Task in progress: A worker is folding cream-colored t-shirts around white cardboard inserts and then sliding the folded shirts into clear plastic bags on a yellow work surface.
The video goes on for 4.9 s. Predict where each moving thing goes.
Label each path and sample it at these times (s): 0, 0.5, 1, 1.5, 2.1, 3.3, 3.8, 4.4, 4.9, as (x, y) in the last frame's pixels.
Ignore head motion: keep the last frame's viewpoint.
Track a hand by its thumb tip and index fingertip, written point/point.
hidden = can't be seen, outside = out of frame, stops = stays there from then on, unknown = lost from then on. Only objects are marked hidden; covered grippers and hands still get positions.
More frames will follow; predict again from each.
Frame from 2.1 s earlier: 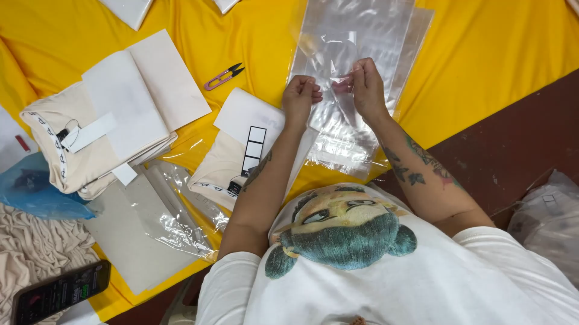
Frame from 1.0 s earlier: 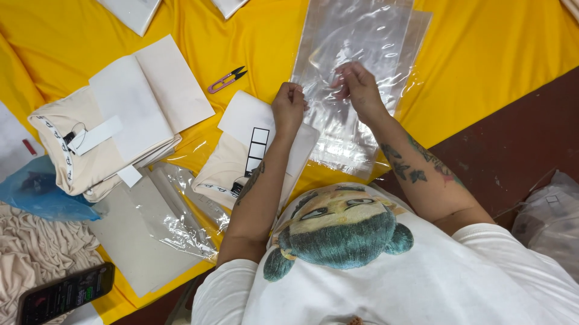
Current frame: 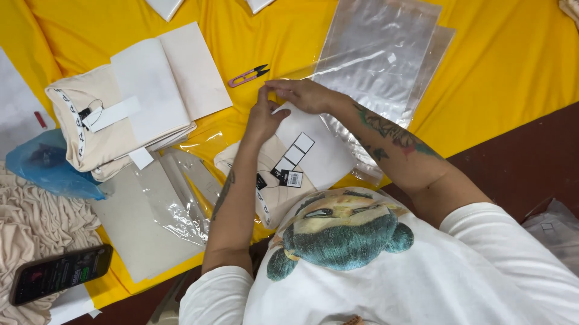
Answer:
folded cream t-shirt with white insert: (285, 162) (291, 146) (302, 127) (313, 127) (319, 132) (320, 129) (321, 127) (319, 132) (315, 121)
clear plastic bag: (339, 77) (328, 57) (319, 52) (317, 62) (322, 80) (322, 104) (322, 106) (319, 129) (315, 121)
left hand: (287, 111)/(271, 86) (275, 98)/(274, 89) (265, 84)/(261, 78) (269, 96)/(260, 88) (270, 108)/(274, 108) (327, 147)/(326, 136) (328, 141)/(319, 136) (282, 168)/(286, 166) (271, 171)/(271, 163)
right hand: (276, 89)/(266, 84) (330, 102)/(318, 88) (360, 105)/(357, 103) (369, 101)/(366, 101) (368, 110)/(366, 111) (364, 122)/(365, 124) (366, 124)/(366, 126) (363, 169)/(364, 169) (354, 166)/(355, 162)

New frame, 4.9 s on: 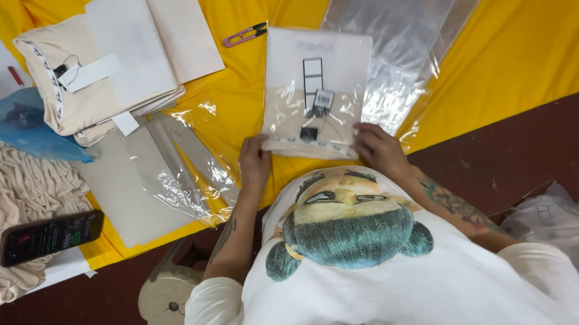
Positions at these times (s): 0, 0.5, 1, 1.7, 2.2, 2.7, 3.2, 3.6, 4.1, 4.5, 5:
folded cream t-shirt with white insert: (316, 93) (308, 71) (307, 68) (308, 54) (314, 53) (316, 30) (330, 27) outside (277, 8) (319, 24) (327, 30)
clear plastic bag: (316, 93) (308, 73) (307, 70) (308, 56) (314, 55) (314, 35) (329, 34) outside (279, 15) (318, 39) (324, 41)
left hand: (267, 145)/(266, 137) (264, 145)/(270, 136) (295, 123)/(292, 119) (285, 97)/(290, 102) (306, 94)/(309, 91) (306, 45)/(315, 46) (333, 43)/(349, 59) outside (325, 93)/(327, 67) (333, 107)/(339, 82) (274, 101)/(267, 79)
right hand: (354, 144)/(356, 141) (347, 131)/(353, 121) (312, 115)/(311, 107) (305, 73)/(296, 70) (311, 82)/(306, 79) (285, 98)/(283, 99) (283, 130)/(285, 131) (294, 161)/(293, 154) (341, 87)/(368, 63) (352, 114)/(362, 105) (305, 108)/(311, 83)

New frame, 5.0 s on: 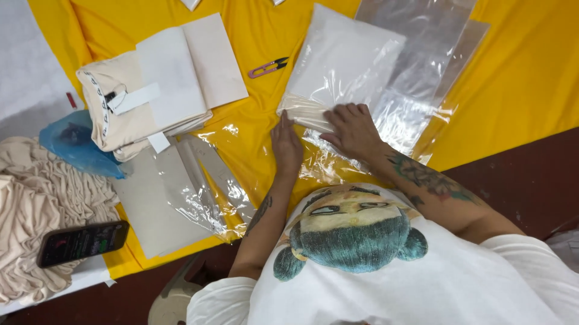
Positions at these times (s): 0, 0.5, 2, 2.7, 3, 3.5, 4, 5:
folded cream t-shirt with white insert: (339, 70) (369, 120) stops
clear plastic bag: (337, 79) (364, 122) stops
left hand: (291, 129)/(285, 111) (301, 123)/(302, 120) (297, 121)/(298, 121) (296, 128)/(297, 127) (294, 122)/(295, 123) (298, 126)/(296, 118) (293, 130)/(289, 123) (300, 129)/(298, 130)
right hand: (319, 137)/(324, 115) (314, 138)/(317, 117) (313, 147)/(310, 130) (314, 149)/(311, 130) (315, 149)/(312, 131) (313, 142)/(312, 112) (315, 125)/(311, 109) (312, 129)/(308, 114)

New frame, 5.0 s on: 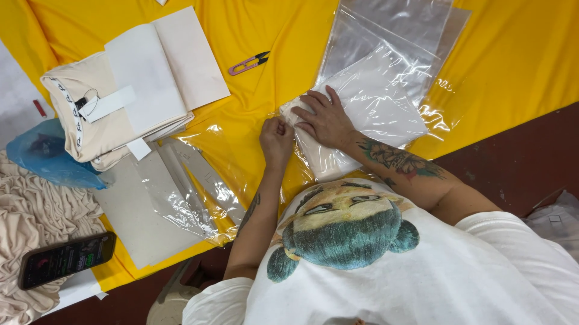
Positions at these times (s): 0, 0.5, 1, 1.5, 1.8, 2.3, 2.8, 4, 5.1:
folded cream t-shirt with white insert: (355, 111) (354, 110) (356, 111) (356, 113) (357, 112) (356, 114) (354, 113) (318, 59) (318, 59)
clear plastic bag: (349, 115) (349, 114) (350, 115) (350, 116) (352, 116) (351, 117) (349, 117) (320, 74) (318, 74)
left hand: (285, 126)/(284, 127) (277, 124)/(280, 122) (283, 124)/(282, 125) (279, 122)/(280, 121) (284, 121)/(284, 122) (273, 113)/(273, 117) (278, 130)/(282, 115) (299, 147)/(295, 132) (311, 157)/(319, 144)
right hand: (298, 125)/(293, 110) (297, 130)/(293, 116) (296, 133)/(294, 116) (297, 134)/(296, 115) (297, 133)/(295, 115) (297, 139)/(295, 115) (300, 129)/(297, 109) (318, 164)/(316, 145) (331, 120)/(332, 119)

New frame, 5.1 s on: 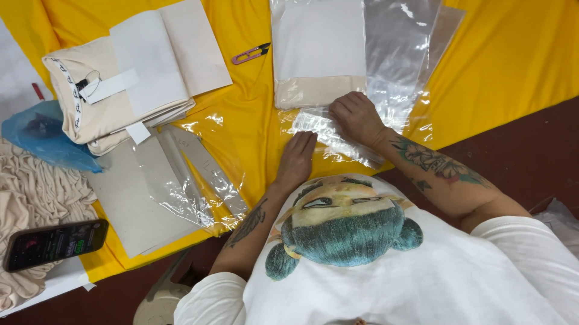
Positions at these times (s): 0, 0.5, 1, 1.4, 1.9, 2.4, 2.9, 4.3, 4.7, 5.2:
folded cream t-shirt with white insert: (319, 50) (320, 73) (323, 76) (322, 74) (332, 35) (340, 47) (319, 64) (320, 81) stops
clear plastic bag: (319, 65) (316, 82) (318, 84) (317, 82) (328, 50) (338, 61) (321, 74) (322, 93) stops
left hand: (310, 147)/(318, 134) (276, 117)/(273, 114) (258, 98)/(258, 100) (248, 98)/(251, 94) (267, 124)/(277, 113) (319, 91)/(330, 71) (293, 134)/(303, 124) (321, 165)/(327, 166) (315, 167)/(318, 165) (332, 161)/(331, 164)
right hand: (330, 111)/(332, 110) (305, 93)/(305, 76) (310, 108)/(307, 84) (309, 110)/(307, 87) (317, 124)/(309, 103) (375, 123)/(366, 112) (370, 121)/(366, 118) (366, 125)/(365, 124) stops

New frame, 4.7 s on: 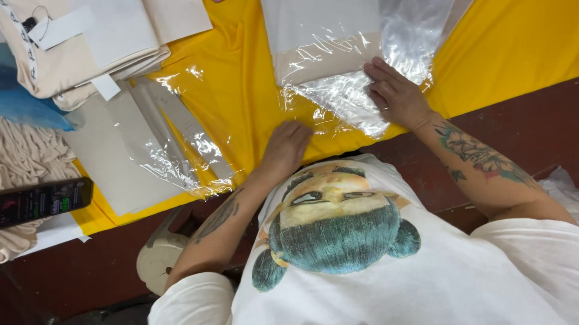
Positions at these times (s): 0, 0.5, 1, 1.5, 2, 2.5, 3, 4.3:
folded cream t-shirt with white insert: (324, 32) (322, 31) (318, 33) (317, 17) (320, 2) (308, 7) (306, 23) (301, 16)
clear plastic bag: (326, 47) (323, 45) (321, 47) (320, 30) (322, 13) (310, 16) (308, 31) (301, 18)
left hand: (309, 136)/(312, 133) (329, 128)/(328, 131) (249, 213)/(248, 214) (254, 215)/(258, 217) outside (312, 85)/(327, 71) (296, 117)/(298, 98) (265, 66)/(274, 74)
right hand: (367, 92)/(368, 88) (369, 89)/(374, 88) (365, 89)/(368, 84) (377, 89)/(377, 87) (376, 88)/(370, 75) (375, 79)/(372, 71) (380, 68)/(376, 65) (369, 27)/(374, 40)

